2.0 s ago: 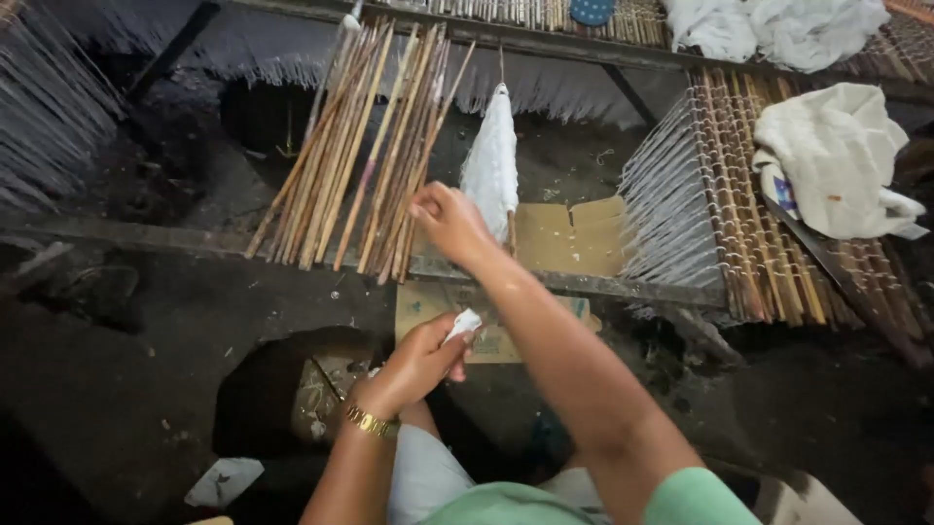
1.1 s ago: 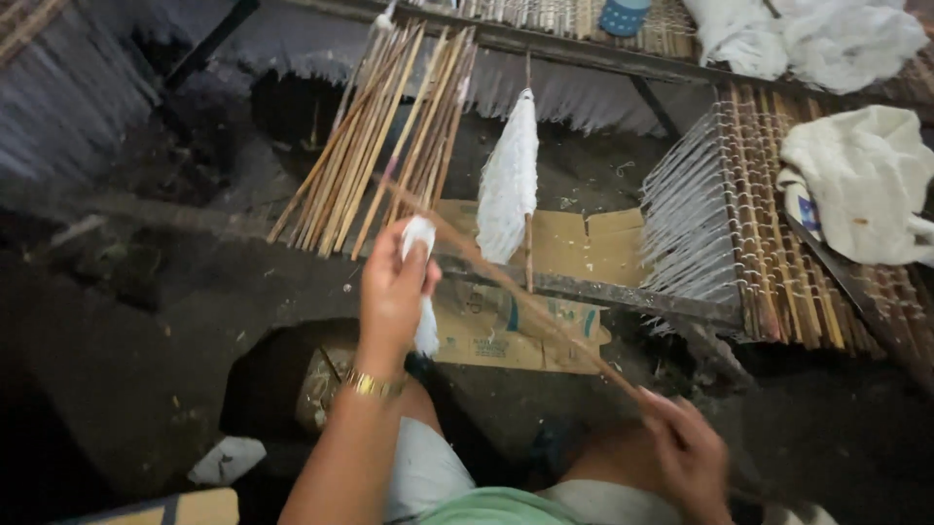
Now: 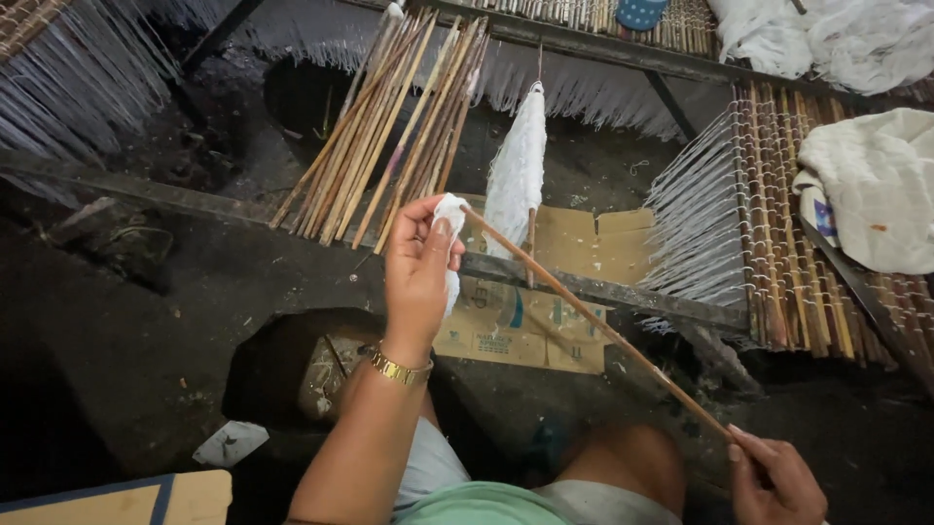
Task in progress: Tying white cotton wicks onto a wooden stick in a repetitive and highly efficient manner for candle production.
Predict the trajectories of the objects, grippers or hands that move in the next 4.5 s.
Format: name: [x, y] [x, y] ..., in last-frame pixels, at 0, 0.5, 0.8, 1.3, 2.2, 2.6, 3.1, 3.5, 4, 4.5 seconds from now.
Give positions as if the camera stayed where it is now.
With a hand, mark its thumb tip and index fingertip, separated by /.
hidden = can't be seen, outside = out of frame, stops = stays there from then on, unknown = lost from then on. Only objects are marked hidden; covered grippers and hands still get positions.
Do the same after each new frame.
long wooden stick: [610, 332] [612, 333] [613, 333] [611, 333] [612, 340] [615, 342] [629, 325] [612, 343] [594, 329] [590, 347]
small bundle of white cotton wicks: [451, 251] [457, 247] [456, 255] [455, 252] [449, 249] [451, 256] [467, 274] [455, 255] [477, 273] [447, 253]
left hand: [444, 225]/[446, 204] [446, 225]/[454, 209] [442, 223]/[448, 207] [445, 226]/[447, 208] [458, 232]/[456, 209] [456, 227]/[457, 209] [465, 230]/[464, 213] [458, 231]/[457, 209] [484, 252]/[481, 216] [435, 227]/[442, 220]
right hand: [734, 442]/[729, 428] [737, 439]/[735, 428] [742, 442]/[739, 432] [741, 449]/[738, 433] [738, 454]/[737, 435] [740, 456]/[738, 436] [749, 448]/[744, 430] [736, 452]/[729, 431] [691, 449]/[681, 428] [699, 452]/[695, 429]

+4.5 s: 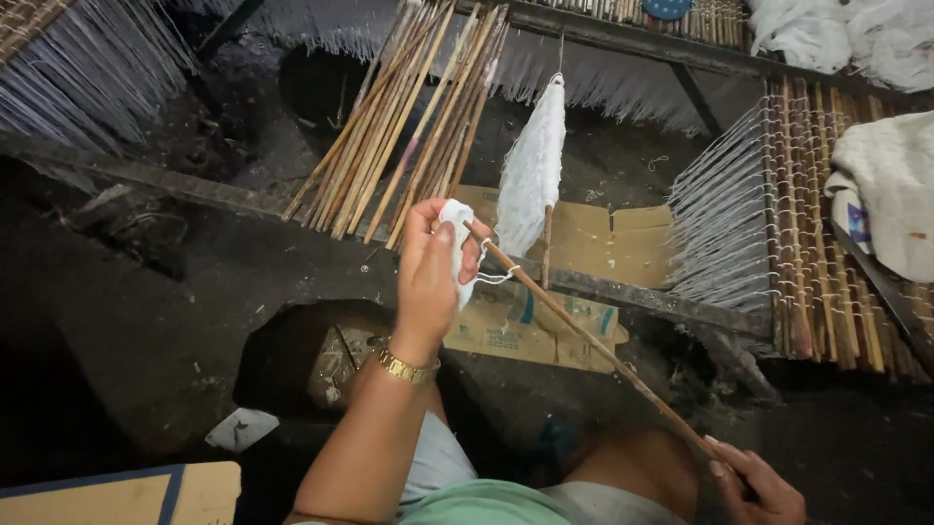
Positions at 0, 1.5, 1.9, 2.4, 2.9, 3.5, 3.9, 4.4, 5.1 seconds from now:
long wooden stick: [604, 350] [644, 355] [534, 295] [501, 250] [510, 234] [532, 254] [536, 224] [538, 249] [557, 259]
small bundle of white cotton wicks: [461, 251] [594, 354] [570, 353] [592, 361] [596, 338] [612, 338] [617, 345] [612, 347] [592, 340]
left hand: [450, 224]/[457, 218] [543, 298]/[567, 306] [587, 314]/[594, 301] [612, 338]/[610, 325] [591, 310]/[594, 300] [602, 312]/[597, 312] [616, 335]/[616, 333] [616, 329]/[613, 327] [547, 277]/[560, 288]
right hand: [714, 462]/[711, 438] [617, 357]/[621, 316] [650, 344]/[655, 342] [634, 320]/[626, 304] [629, 332]/[618, 316] [645, 321]/[667, 330] [666, 314]/[654, 320] [640, 323]/[638, 311] [649, 324]/[658, 323]

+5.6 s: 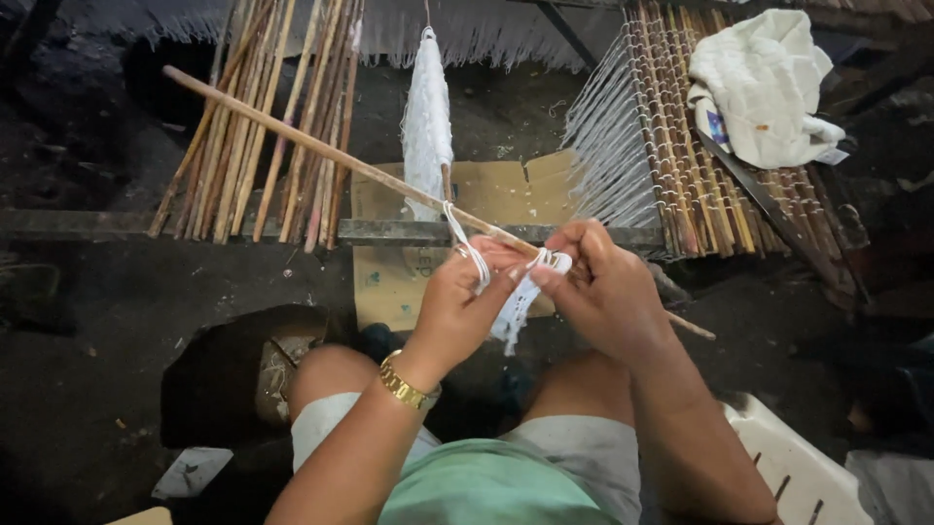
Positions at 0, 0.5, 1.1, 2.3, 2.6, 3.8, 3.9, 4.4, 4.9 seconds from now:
long wooden stick: [438, 206] [443, 214] [447, 210] [497, 223] [479, 221] [584, 166] [566, 185] [581, 238] [547, 242]
small bundle of white cotton wicks: [522, 298] [527, 292] [531, 286] [541, 302] [520, 301] [652, 288] [643, 288] [591, 299] [542, 289]
left hand: [534, 268]/[534, 268] [532, 276]/[531, 269] [503, 270]/[520, 270] [444, 232]/[464, 232] [399, 212]/[421, 237] [356, 297]/[370, 300] [374, 273]/[381, 276] [378, 231]/[397, 181] [447, 277]/[460, 275]
right hand: [541, 274]/[560, 251] [561, 248]/[551, 252] [555, 257]/[550, 253] [586, 262]/[600, 258] [558, 261]/[564, 263] [702, 215]/[730, 209] [680, 228]/[695, 229] [631, 257]/[647, 256] [591, 267]/[593, 260]

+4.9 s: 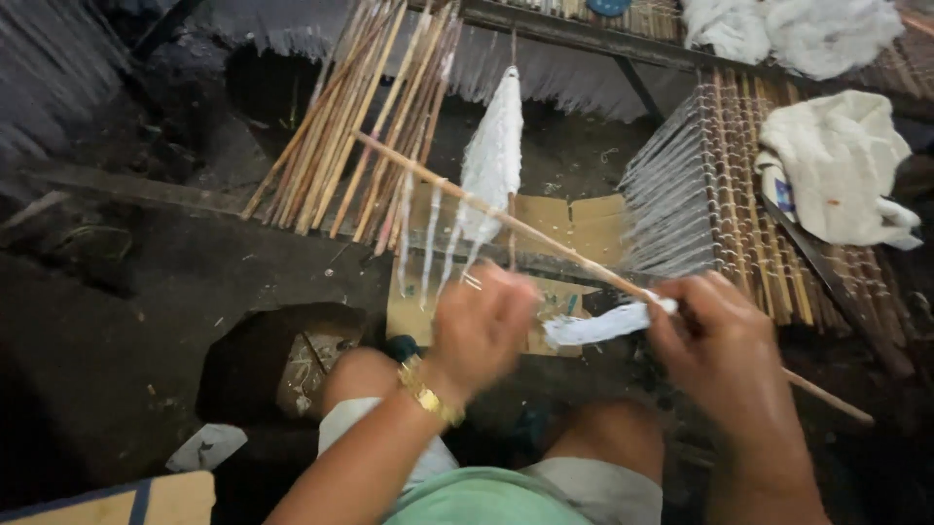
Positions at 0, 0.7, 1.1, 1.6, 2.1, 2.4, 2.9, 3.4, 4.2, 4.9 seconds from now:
long wooden stick: [613, 279] [443, 234] [426, 224] [417, 219] [426, 213] [434, 220] [444, 222] [462, 209] [593, 144] [566, 221]
small bundle of white cotton wicks: [601, 324] [589, 327] [557, 326] [575, 319] [559, 330] [567, 325] [578, 334] [563, 315] [708, 324] [668, 354]
left hand: [523, 296]/[530, 296] [590, 322]/[588, 315] [497, 262]/[512, 267] [587, 336]/[554, 322] [512, 262]/[525, 271] [549, 281]/[549, 289] [514, 268]/[527, 278] [414, 220]/[422, 224] [404, 286]/[421, 300] [426, 217]/[416, 154]
right hand: [655, 310]/[658, 303] [635, 291]/[620, 307] [604, 309]/[614, 300] [614, 297]/[607, 293] [611, 305]/[627, 298] [610, 304]/[637, 310] [628, 304]/[642, 313] [639, 301]/[648, 308] [816, 245]/[823, 250] [736, 301]/[744, 303]

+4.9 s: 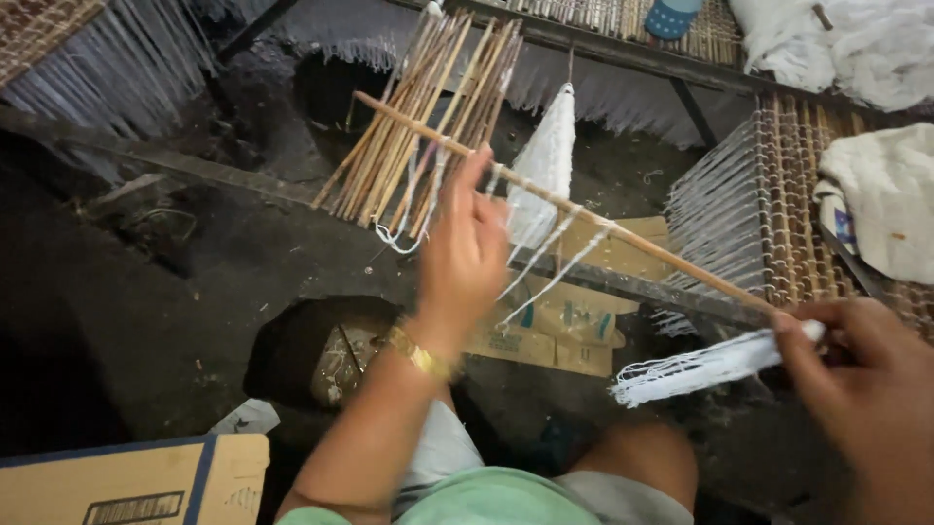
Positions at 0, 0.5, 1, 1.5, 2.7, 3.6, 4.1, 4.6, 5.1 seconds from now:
long wooden stick: [613, 229] [446, 190] [436, 157] [431, 160] [436, 148] [424, 169] [430, 161] [437, 153] [433, 149]
small bundle of white cotton wicks: [708, 366] [615, 343] [642, 328] [624, 339] [636, 324] [639, 324] [623, 327] [624, 326] [617, 312]
left hand: [485, 211]/[481, 152] [598, 264]/[618, 261] [639, 309]/[633, 297] [571, 253]/[591, 271] [644, 301]/[646, 297] [639, 318]/[639, 306] [618, 290]/[610, 274] [585, 255]/[586, 256] [476, 210]/[499, 205]
right hand: [783, 318]/[790, 320] [690, 304]/[669, 296] [686, 297]/[671, 281] [669, 307]/[670, 284] [690, 293]/[676, 272] [665, 292]/[664, 284] [683, 297]/[681, 293] [684, 294]/[683, 291] [687, 296]/[699, 295]

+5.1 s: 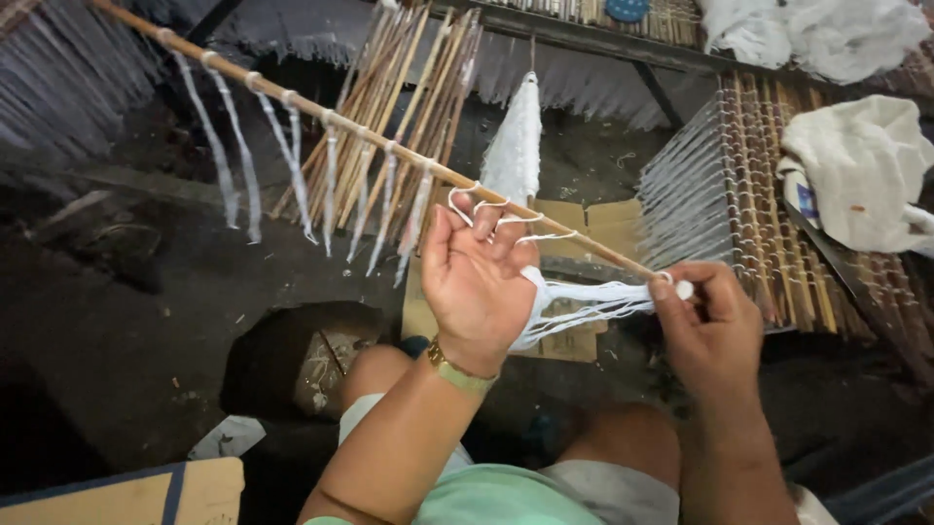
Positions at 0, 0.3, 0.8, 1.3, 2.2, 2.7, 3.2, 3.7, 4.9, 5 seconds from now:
long wooden stick: [394, 149] [394, 147] [484, 126] [416, 134] [411, 127] [372, 185] [354, 210] [412, 183] [398, 129] [394, 128]
small bundle of white cotton wicks: [591, 303] [601, 306] [700, 320] [618, 318] [606, 324] [575, 308] [619, 278] hidden [619, 291] [622, 289]
left hand: [440, 211]/[462, 205] [460, 211]/[480, 215] [524, 315]/[516, 324] [593, 250]/[604, 260] [599, 264]/[612, 271] [508, 228]/[531, 232] [475, 264]/[497, 272] [606, 261]/[623, 257] [616, 265]/[618, 257] [623, 274]/[616, 273]
right hand: [659, 283]/[670, 281] [673, 284]/[680, 285] [755, 268]/[765, 261] [691, 275]/[673, 260] [660, 286]/[654, 264] [660, 308]/[651, 293] [636, 238]/[645, 223] [640, 282]/[628, 260] [651, 268]/[649, 250] [656, 266]/[654, 250]

